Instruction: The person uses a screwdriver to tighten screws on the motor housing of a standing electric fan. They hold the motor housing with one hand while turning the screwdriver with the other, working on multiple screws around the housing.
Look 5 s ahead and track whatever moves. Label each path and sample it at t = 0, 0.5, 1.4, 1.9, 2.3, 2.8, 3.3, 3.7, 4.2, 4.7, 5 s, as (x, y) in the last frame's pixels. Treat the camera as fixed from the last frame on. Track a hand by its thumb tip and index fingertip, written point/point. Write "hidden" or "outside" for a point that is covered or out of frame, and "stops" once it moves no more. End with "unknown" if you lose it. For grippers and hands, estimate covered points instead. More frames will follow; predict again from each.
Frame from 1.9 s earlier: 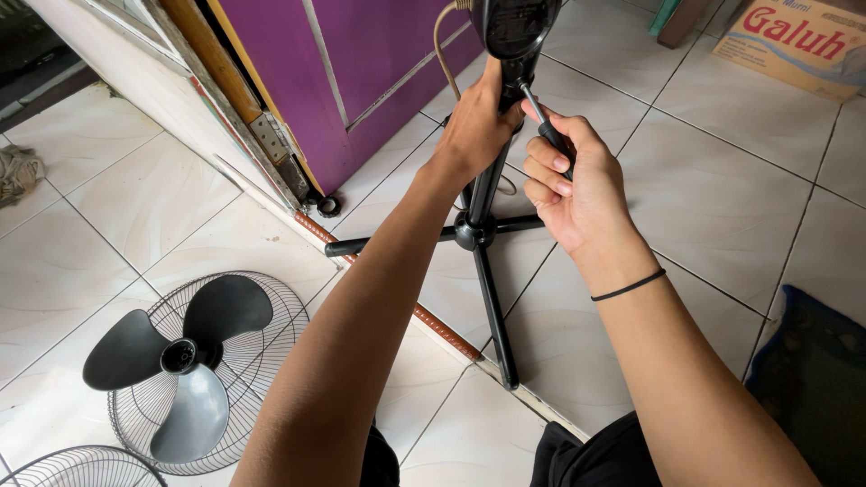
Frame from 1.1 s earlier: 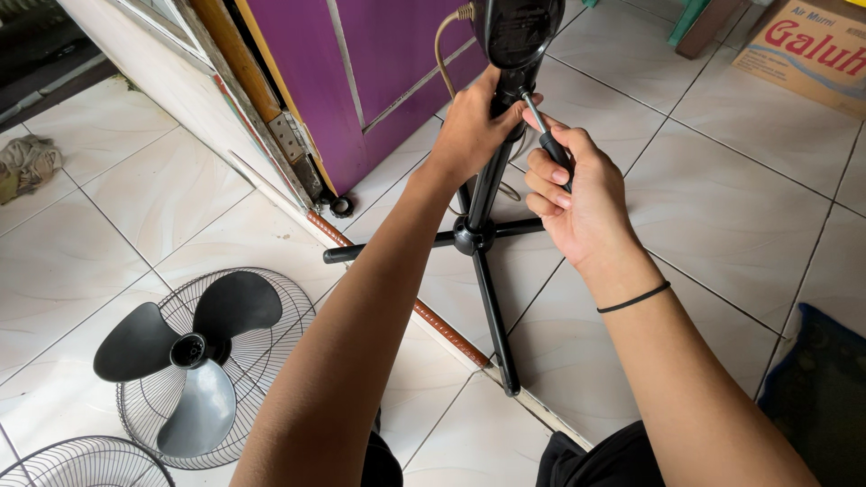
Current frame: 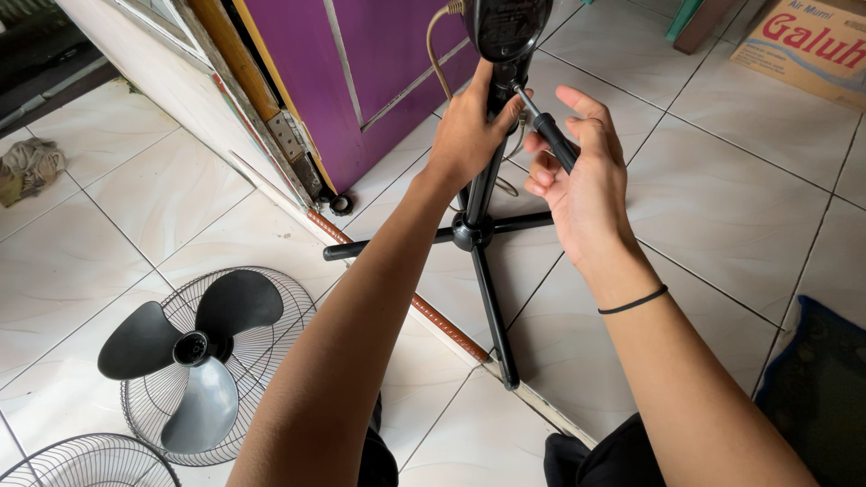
left hand: (524, 99)/(508, 56) (520, 100)/(504, 59) (520, 97)/(490, 39) (520, 95)/(489, 38) (521, 94)/(488, 35) (524, 95)/(492, 39) (523, 97)/(492, 43) (514, 96)/(501, 63) (508, 84)/(498, 59) stops
right hand: (578, 118)/(555, 94) (555, 128)/(563, 114) (553, 131)/(558, 113) (549, 139)/(555, 112) (548, 141)/(559, 108) (552, 140)/(558, 111) (554, 139)/(569, 109) (558, 137)/(572, 105) (548, 139)/(555, 110) (534, 149)/(534, 122) (532, 151)/(535, 116)

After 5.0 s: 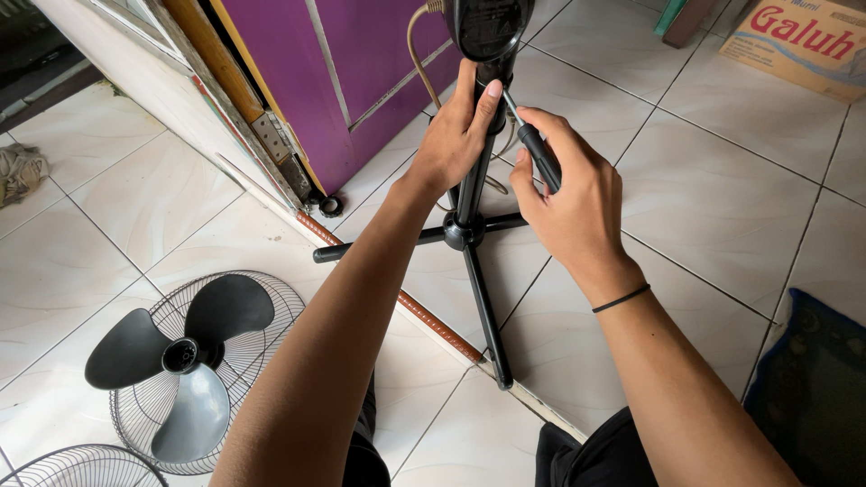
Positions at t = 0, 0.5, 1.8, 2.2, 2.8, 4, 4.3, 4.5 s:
right hand: (524, 151)/(526, 115) (525, 149)/(527, 114) (532, 139)/(546, 104) (543, 131)/(549, 114) (539, 138)/(545, 107) (535, 139)/(544, 106) (539, 138)/(546, 104) (539, 139)/(551, 105)

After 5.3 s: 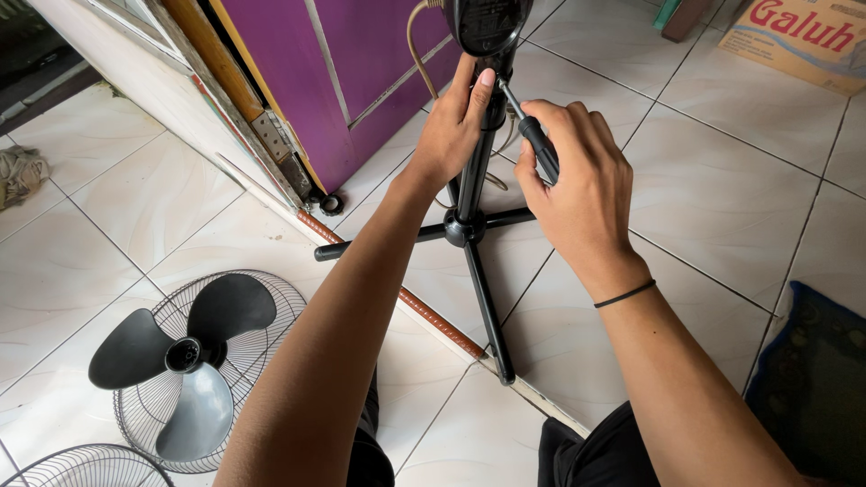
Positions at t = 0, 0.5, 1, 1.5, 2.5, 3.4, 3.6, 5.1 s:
right hand: (527, 144)/(531, 110) (524, 142)/(525, 115) (523, 140)/(522, 105) (535, 137)/(537, 90) (544, 132)/(549, 78) (539, 133)/(540, 84) (538, 133)/(546, 82) (541, 127)/(545, 78)

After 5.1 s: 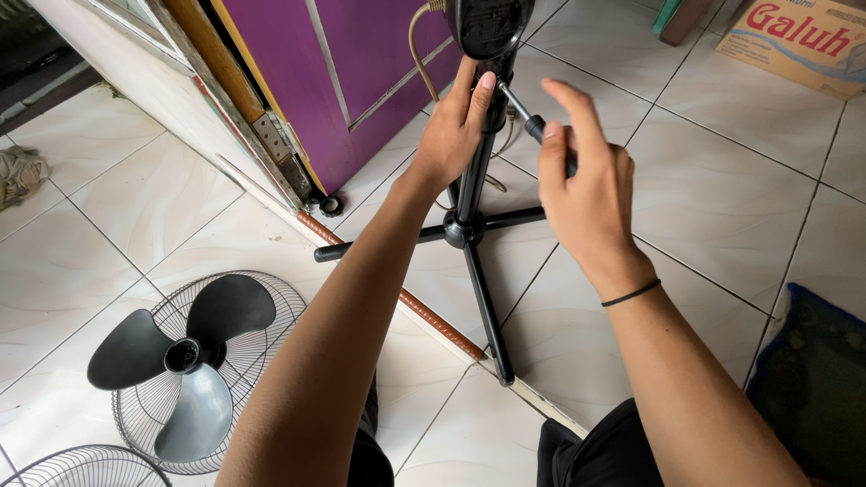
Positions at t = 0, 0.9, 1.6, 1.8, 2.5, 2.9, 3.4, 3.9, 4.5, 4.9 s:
right hand: (545, 129)/(549, 79) (534, 137)/(544, 78) (531, 140)/(541, 78) (523, 147)/(543, 77) (531, 139)/(543, 82) (525, 141)/(540, 97) (532, 127)/(540, 118) (524, 136)/(539, 119) (529, 127)/(543, 125) (531, 127)/(544, 121)

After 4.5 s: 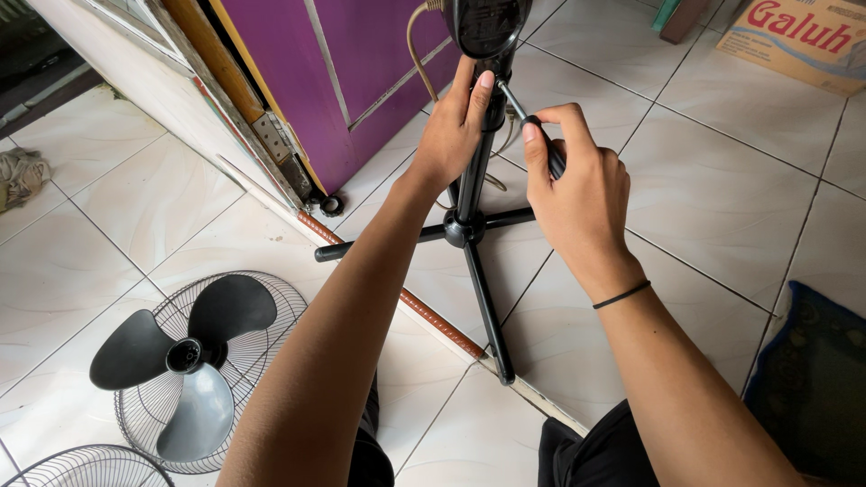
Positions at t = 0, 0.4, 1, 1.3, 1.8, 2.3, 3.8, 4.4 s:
right hand: (527, 129)/(540, 127) (529, 129)/(542, 122) (522, 133)/(524, 110) (529, 133)/(527, 115) (525, 133)/(529, 111) (534, 131)/(541, 103) (522, 138)/(528, 131) (519, 132)/(514, 111)

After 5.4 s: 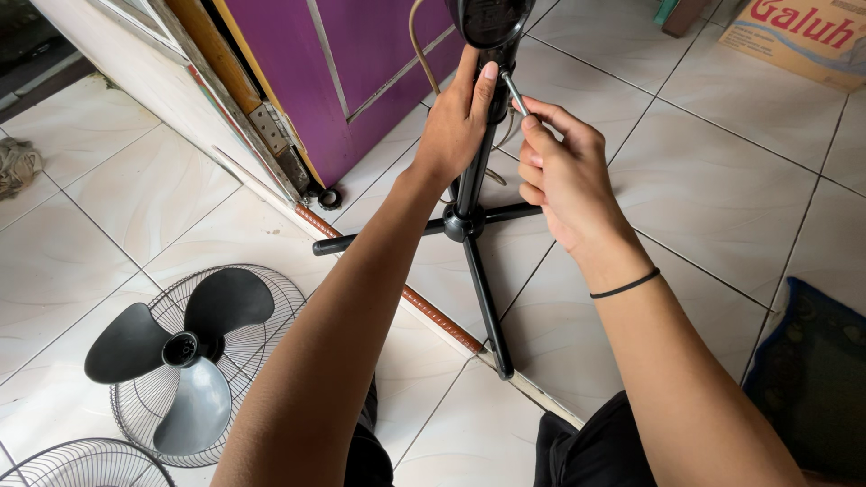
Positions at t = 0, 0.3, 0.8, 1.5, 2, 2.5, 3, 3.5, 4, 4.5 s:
right hand: (526, 121)/(509, 107) (540, 123)/(516, 98) (551, 113)/(525, 105) (541, 120)/(556, 86) (538, 122)/(550, 87) (537, 121)/(541, 95) (535, 126)/(547, 92) (539, 125)/(556, 83) (548, 120)/(562, 69) (550, 119)/(566, 67)

